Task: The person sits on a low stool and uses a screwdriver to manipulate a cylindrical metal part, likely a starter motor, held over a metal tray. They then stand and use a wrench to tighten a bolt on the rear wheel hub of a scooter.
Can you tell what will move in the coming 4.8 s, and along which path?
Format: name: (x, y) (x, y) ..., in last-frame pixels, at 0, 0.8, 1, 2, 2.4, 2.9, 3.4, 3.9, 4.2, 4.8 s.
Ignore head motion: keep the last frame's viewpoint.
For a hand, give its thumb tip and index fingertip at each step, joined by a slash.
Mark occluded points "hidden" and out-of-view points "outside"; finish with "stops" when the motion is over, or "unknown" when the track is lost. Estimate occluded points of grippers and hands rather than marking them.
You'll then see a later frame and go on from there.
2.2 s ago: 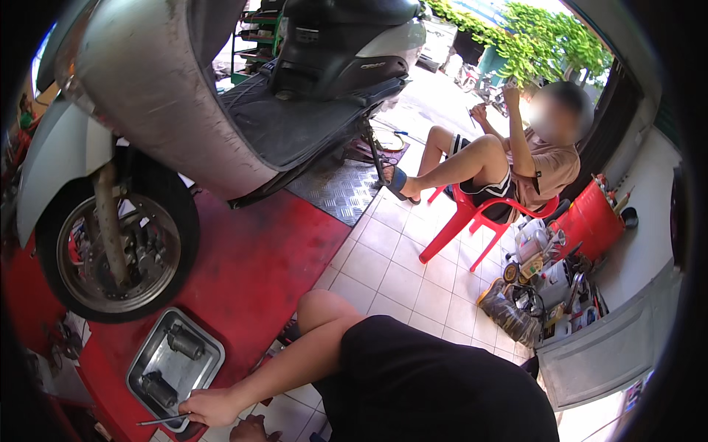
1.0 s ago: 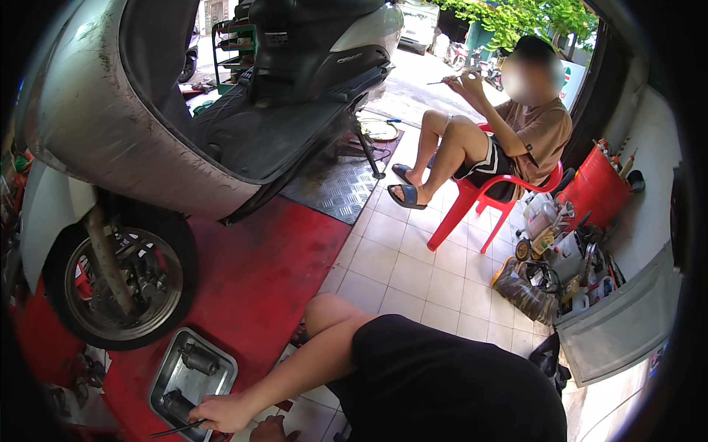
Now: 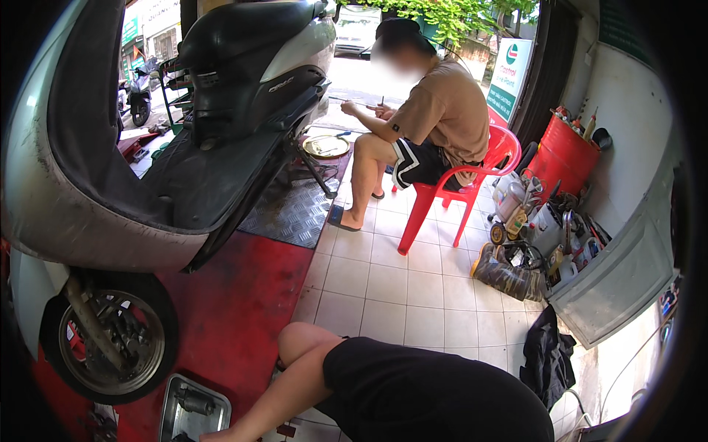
long dark screwdriver shaft: hidden hidden hidden (180, 400) (201, 408) (192, 418) (182, 429) (180, 437) outside outside
cylindrical metal starter motor: (196, 400) (196, 400) (196, 400) (196, 400) (196, 400) (191, 406) outside outside outside outside
left hand: outside/(280, 441) outside outside outside/(286, 441) outside outside outside/(189, 435) outside outside outside
right hand: outside outside outside (184, 412)/(181, 406) (205, 409)/(205, 387) (193, 411)/(206, 400) outside/(216, 440) outside (190, 441)/outside outside

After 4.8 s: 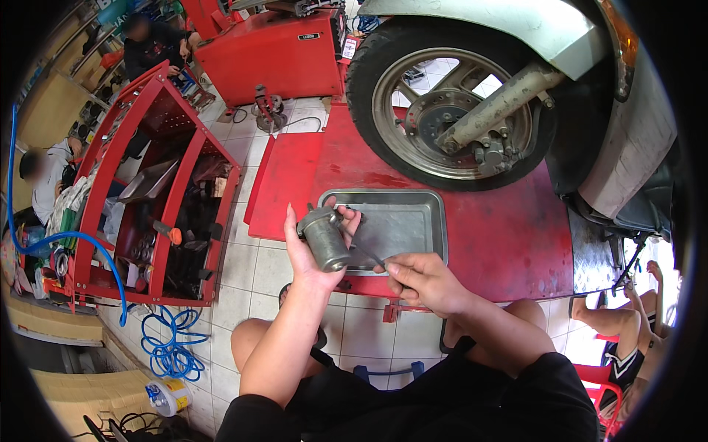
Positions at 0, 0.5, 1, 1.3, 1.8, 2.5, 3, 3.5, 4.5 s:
long dark screwdriver shaft: (382, 263) (375, 261) (393, 265) (425, 238) (401, 257) (385, 270) (388, 269) (392, 269) (422, 288)
cylindrical metal starter motor: (324, 239) (326, 240) (326, 239) (326, 239) (325, 238) (333, 240) (342, 240) (356, 237) (402, 242)
left hand: (287, 205)/(335, 202) (290, 207)/(337, 202) (290, 207)/(337, 203) (291, 208)/(336, 204) (289, 207)/(333, 203) (294, 208)/(337, 201) (304, 211)/(340, 200) (325, 203)/(352, 198) (390, 205)/(410, 217)
right hand: (394, 263)/(378, 271) (390, 269)/(379, 283) (391, 260)/(383, 274) (422, 245)/(411, 243) (400, 253)/(391, 242) (389, 271)/(369, 274) (390, 269)/(372, 271) (387, 272)/(381, 276) (418, 295)/(406, 293)

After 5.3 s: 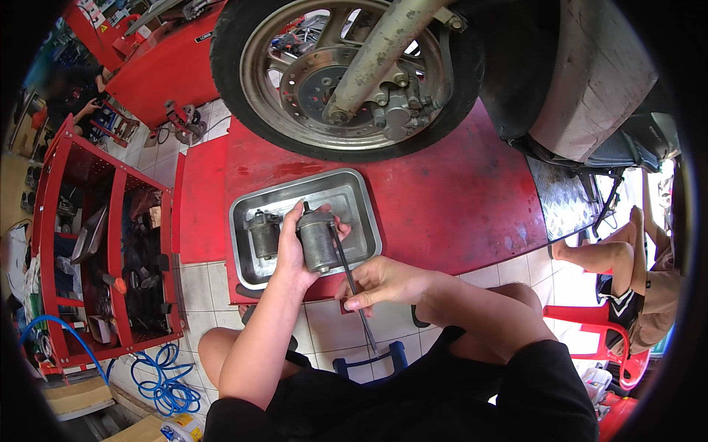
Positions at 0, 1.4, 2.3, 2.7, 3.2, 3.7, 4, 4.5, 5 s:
long dark screwdriver shaft: (354, 290) (356, 292) (359, 293) (368, 297) (366, 274) (331, 308) (320, 318) (315, 318) (335, 305)
cylindrical metal starter motor: (317, 240) (322, 240) (333, 240) (327, 238) (305, 237) (289, 260) (281, 269) (279, 269) (300, 265)
left hand: (297, 201)/(331, 208) (301, 200)/(334, 206) (318, 199)/(341, 208) (311, 198)/(329, 205) (274, 201)/(316, 202) (256, 226)/(289, 226) (255, 233)/(282, 236) (250, 234)/(279, 236) (289, 231)/(299, 229)
right hand: (351, 309)/(335, 294) (350, 306)/(344, 300) (358, 299)/(349, 293) (358, 286)/(358, 294) (362, 271)/(356, 270) (335, 323)/(318, 319) (324, 329)/(312, 329) (320, 327)/(309, 326) (338, 324)/(338, 319)

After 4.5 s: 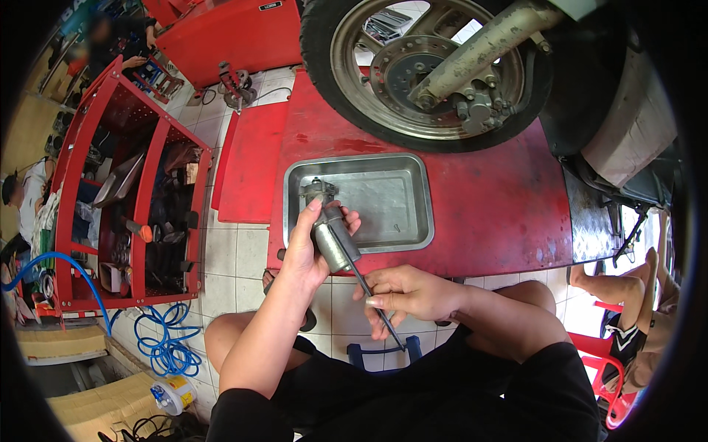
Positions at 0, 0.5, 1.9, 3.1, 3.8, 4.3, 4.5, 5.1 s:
long dark screwdriver shaft: (366, 291) (386, 281) (387, 281) (404, 273) (411, 271) (413, 271) (405, 274) (407, 280)
cylindrical metal starter motor: (333, 238) (355, 237) (358, 234) (377, 227) (380, 228) stops
left hand: (311, 197)/(338, 205) (353, 201)/(359, 202) (358, 196)/(362, 212) (382, 190)/(380, 204) (383, 191)/(381, 206) (385, 189)/(384, 205) (388, 192)/(387, 204) (392, 193)/(388, 203)
right hand: (372, 301)/(356, 299) (386, 301)/(385, 296) (386, 296)/(377, 285) (404, 282)/(389, 279) (415, 281)/(401, 278) (404, 280)/(400, 274) (407, 281)/(395, 274) (405, 293)/(398, 283)

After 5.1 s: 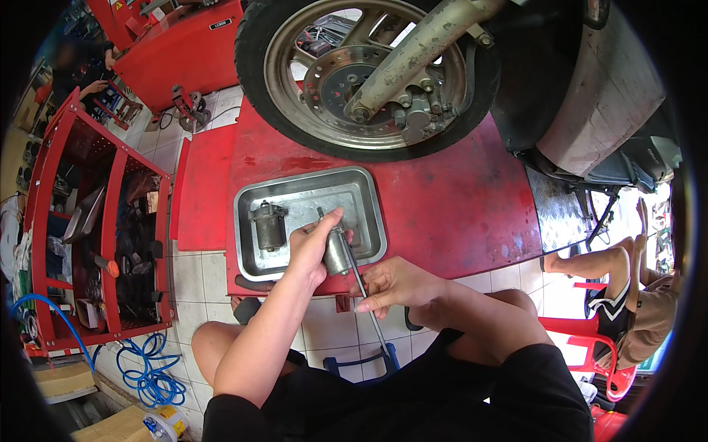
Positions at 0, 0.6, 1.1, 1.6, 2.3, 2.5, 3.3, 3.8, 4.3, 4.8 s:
long dark screwdriver shaft: (364, 295) (362, 293) (364, 295) (369, 296) (373, 268) (386, 240) (375, 236) (341, 243) (322, 274) (318, 279)
cylindrical metal starter motor: (335, 246) (334, 247) (335, 247) (338, 248) (336, 245) (343, 249) (302, 238) (302, 252) (275, 250) (257, 259)
left hand: (339, 210)/(338, 219) (337, 209)/(337, 221) (341, 211)/(340, 219) (343, 212)/(343, 219) (339, 207)/(341, 218) (348, 214)/(344, 220) (289, 197)/(292, 209) (287, 210)/(298, 221) (223, 219)/(282, 208) (216, 227)/(258, 232)
right hand: (362, 309)/(355, 298) (361, 302)/(353, 297) (360, 301)/(356, 297) (362, 301)/(356, 297) (372, 281)/(370, 285) (366, 252)/(366, 241) (368, 251)/(374, 245) (317, 278)/(332, 256) (301, 260)/(306, 273) (312, 282)/(300, 278)

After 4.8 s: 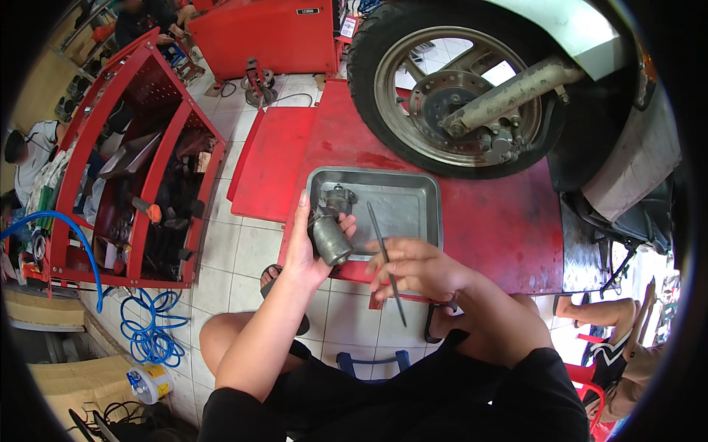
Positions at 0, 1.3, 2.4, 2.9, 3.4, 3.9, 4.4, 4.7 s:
long dark screwdriver shaft: (387, 264) (375, 281) (381, 263) (379, 287) (387, 290) stops
cylindrical metal starter motor: (327, 235) (336, 241) (342, 235) (355, 246) (358, 251) (362, 245) stops
left hand: (297, 195)/(332, 211) (320, 202)/(337, 214) (331, 205)/(338, 201) (356, 214)/(359, 213) (364, 218)/(366, 224) stops
right hand: (383, 265)/(367, 261) (374, 282)/(354, 279) (382, 268)/(369, 267) (376, 298)/(370, 290) (384, 310)/(381, 307) (382, 298)/(376, 292) (386, 299)/(377, 288) (391, 300)/(377, 291)

